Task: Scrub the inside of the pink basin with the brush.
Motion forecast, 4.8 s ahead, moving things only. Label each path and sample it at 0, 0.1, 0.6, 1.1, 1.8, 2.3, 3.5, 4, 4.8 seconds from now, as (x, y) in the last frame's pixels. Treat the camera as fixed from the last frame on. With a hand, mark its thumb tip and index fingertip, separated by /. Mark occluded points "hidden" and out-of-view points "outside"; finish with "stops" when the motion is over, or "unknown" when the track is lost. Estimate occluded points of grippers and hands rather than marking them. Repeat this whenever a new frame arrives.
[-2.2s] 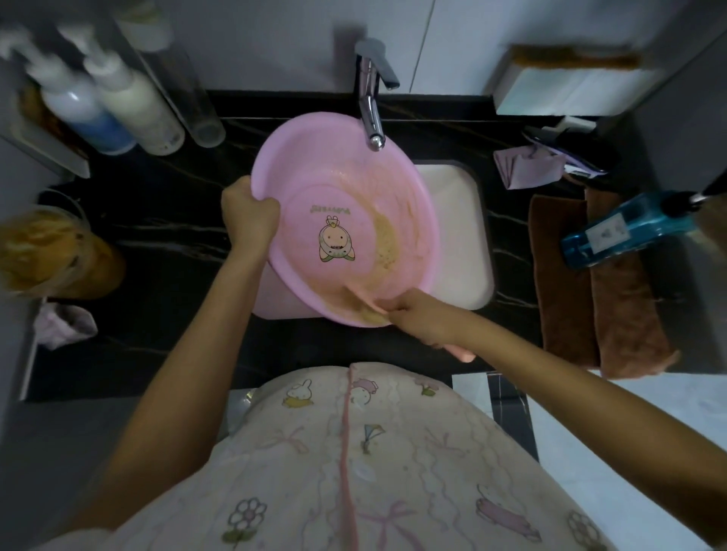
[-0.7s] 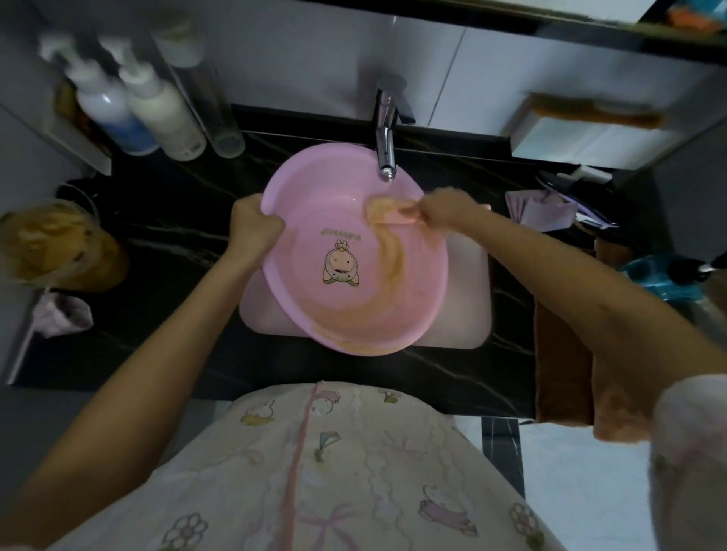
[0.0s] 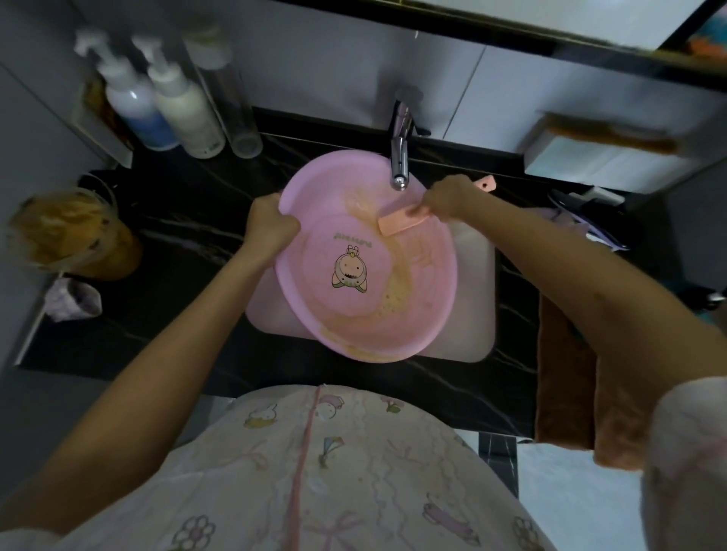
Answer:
pink plastic basin: (366, 256) (366, 256) (364, 260) (365, 264) (360, 265) (358, 266) (353, 268) (349, 268) (345, 252)
peach scrub brush: (433, 206) (424, 187) (428, 316) (409, 245) (359, 313) (379, 334) (348, 301) (409, 261) (417, 207)
left hand: (291, 225)/(299, 207) (292, 224)/(300, 207) (290, 222)/(300, 207) (289, 221)/(306, 204) (283, 225)/(297, 208) (282, 226)/(293, 210) (273, 250)/(262, 238) (274, 264)/(265, 251) (305, 140)/(320, 129)
right hand: (432, 211)/(416, 205) (426, 196)/(396, 183) (439, 323)/(413, 319) (407, 241)/(409, 241) (357, 315)/(361, 294) (379, 327)/(373, 326) (355, 304)/(327, 290) (409, 260)/(396, 242) (413, 211)/(393, 199)

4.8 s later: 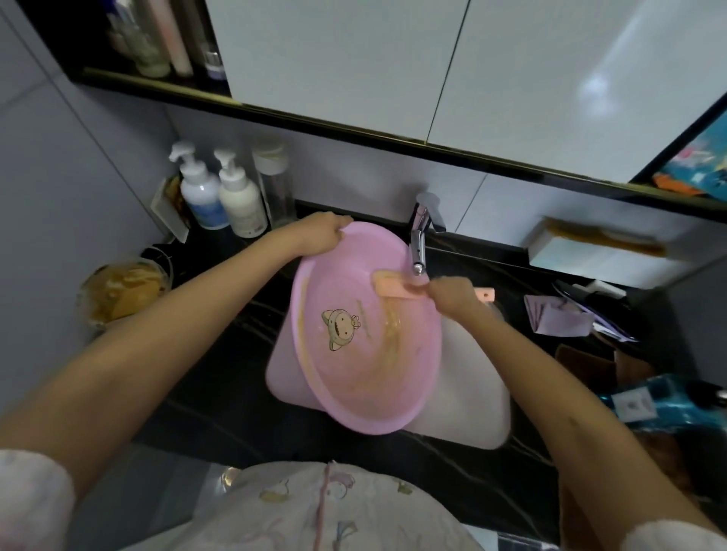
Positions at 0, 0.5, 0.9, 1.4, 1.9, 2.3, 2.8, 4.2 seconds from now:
pink plastic basin: (366, 327) (368, 331) (369, 330) (360, 323) (346, 312) (341, 307) (334, 303) (330, 303)
peach scrub brush: (432, 290) (447, 283) (454, 310) (416, 385) (428, 268) (390, 351) (369, 372) (354, 381)
left hand: (340, 231)/(352, 222) (340, 235)/(345, 232) (340, 234)/(346, 229) (338, 242)/(340, 221) (356, 216)/(365, 220) (349, 214)/(358, 200) (311, 222)/(339, 196) (334, 218)/(367, 205)
right hand: (429, 293)/(411, 281) (452, 288)/(425, 282) (448, 318)/(435, 302) (426, 393)/(389, 386) (437, 268)/(412, 256) (376, 354)/(383, 347) (357, 377)/(354, 362) (342, 371)/(333, 368)

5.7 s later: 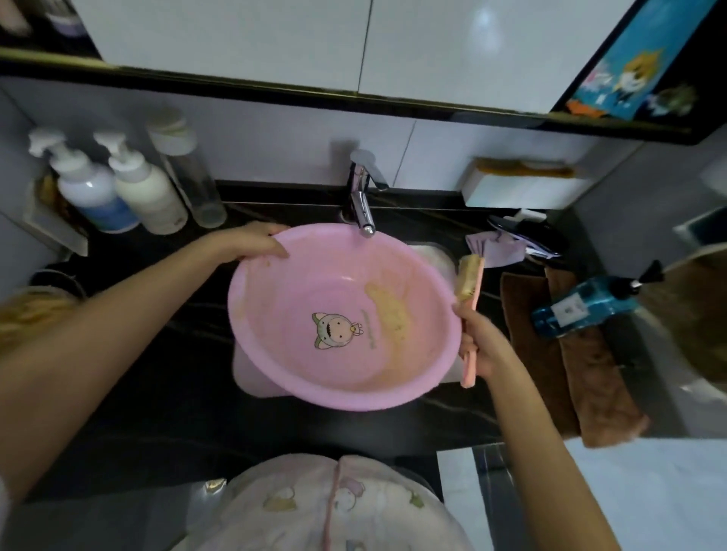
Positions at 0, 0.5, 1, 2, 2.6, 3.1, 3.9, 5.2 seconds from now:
pink plastic basin: (345, 316) (390, 331) (378, 305) (390, 297) (387, 284) (370, 279) stops
peach scrub brush: (471, 318) (479, 274) (478, 276) (470, 314) (441, 359) (443, 342) (381, 352) (360, 363)
left hand: (285, 252)/(295, 234) (379, 257)/(383, 275) (358, 251)/(350, 278) (362, 242)/(350, 275) (349, 225)/(337, 257) (318, 228)/(307, 257) (313, 232)/(306, 263) (319, 235)/(315, 266)
right hand: (448, 308)/(443, 314) (453, 260)/(454, 267) (473, 252)/(476, 227) (458, 291)/(459, 264) (447, 335)/(432, 340) (438, 318)/(427, 327) (380, 335)/(392, 337) (394, 335)/(404, 317)

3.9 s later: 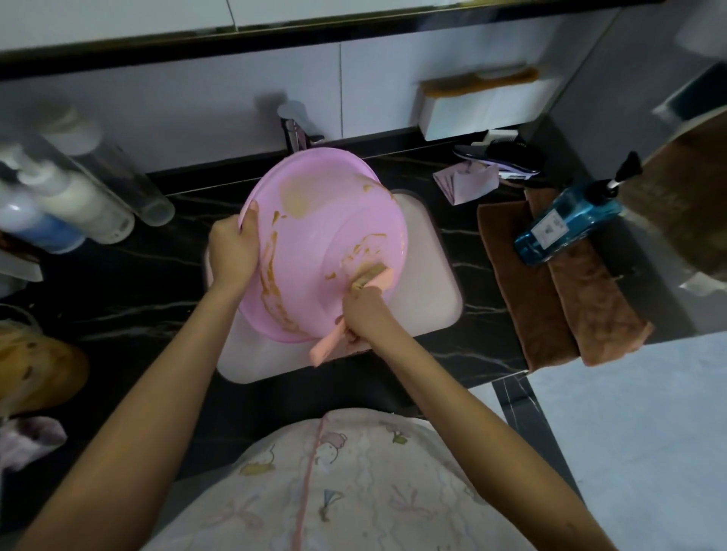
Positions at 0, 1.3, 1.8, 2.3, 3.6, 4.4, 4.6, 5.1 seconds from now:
peach scrub brush: (353, 315) (328, 330) (364, 288) (331, 304) (355, 285) (330, 317) (369, 286) (342, 311)
left hand: (250, 205)/(248, 240) (255, 206)/(257, 241) (262, 207)/(266, 238) (251, 208)/(255, 240) (251, 213)/(253, 250) (251, 216)/(255, 252) stops
right hand: (346, 298)/(364, 296) (356, 294)/(367, 274) (357, 274)/(374, 265) (338, 278)/(366, 255) (349, 267)/(383, 237) (332, 293)/(356, 264) (368, 269)/(386, 255) (339, 292)/(371, 264)

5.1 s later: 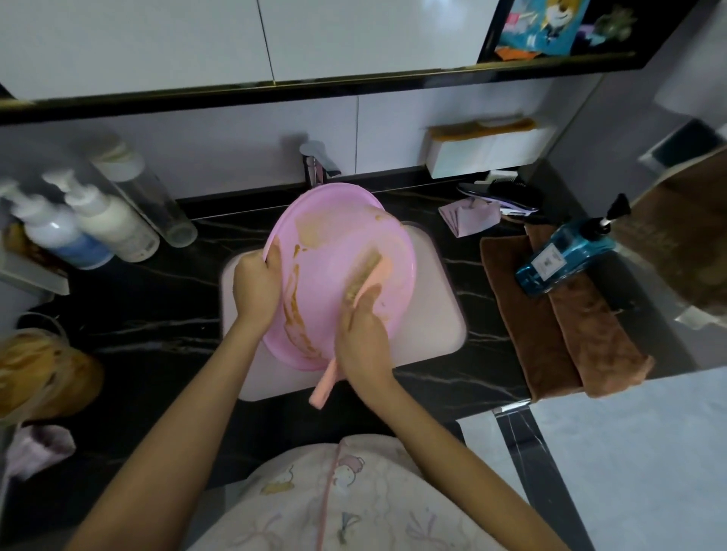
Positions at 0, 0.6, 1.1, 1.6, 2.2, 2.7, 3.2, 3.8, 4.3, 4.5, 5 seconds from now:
peach scrub brush: (351, 332) (374, 346) (355, 319) (381, 326) (365, 324) (341, 365) (345, 336) (314, 364) (363, 352) (315, 359) (360, 344)
right hand: (349, 313)/(380, 288) (377, 315)/(383, 311) (361, 300)/(390, 286) (379, 307)/(394, 295) (366, 311)/(394, 297) (342, 345)/(353, 343) (337, 332)/(356, 314) (306, 361)/(350, 330) (345, 344)/(360, 343) (310, 349)/(352, 325) (344, 339)/(350, 336)

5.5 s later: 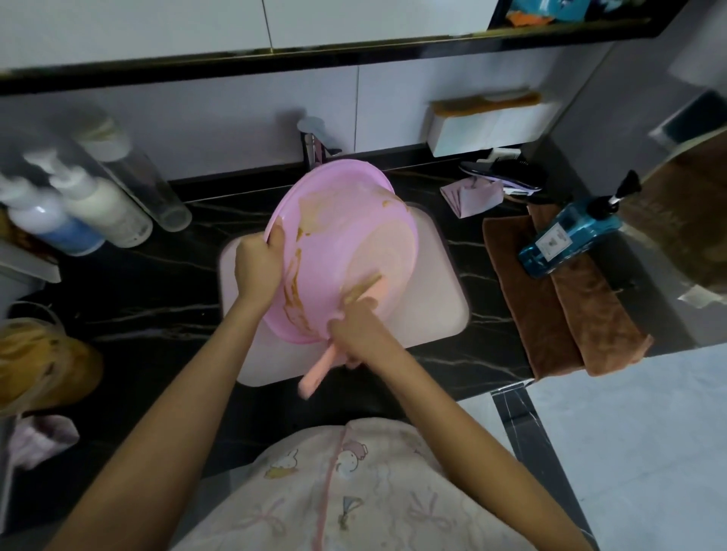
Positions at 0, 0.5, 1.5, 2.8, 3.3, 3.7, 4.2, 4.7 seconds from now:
pink plastic basin: (341, 251) (340, 254) (365, 259) (365, 259) (385, 257) (391, 268) (397, 279) (393, 280)
peach scrub brush: (343, 336) (343, 312) (391, 253) (435, 234) (439, 229) (442, 224) (446, 218) (420, 248)
left hand: (274, 220)/(272, 258) (273, 228)/(275, 263) (301, 234)/(304, 266) (319, 242)/(327, 270) (344, 248)/(349, 272) (363, 257)/(365, 273) (364, 266)/(358, 283) (360, 265)/(354, 287)
right hand: (335, 326)/(357, 306) (331, 301)/(369, 264) (373, 239)/(354, 211) (411, 194)/(409, 196) unknown

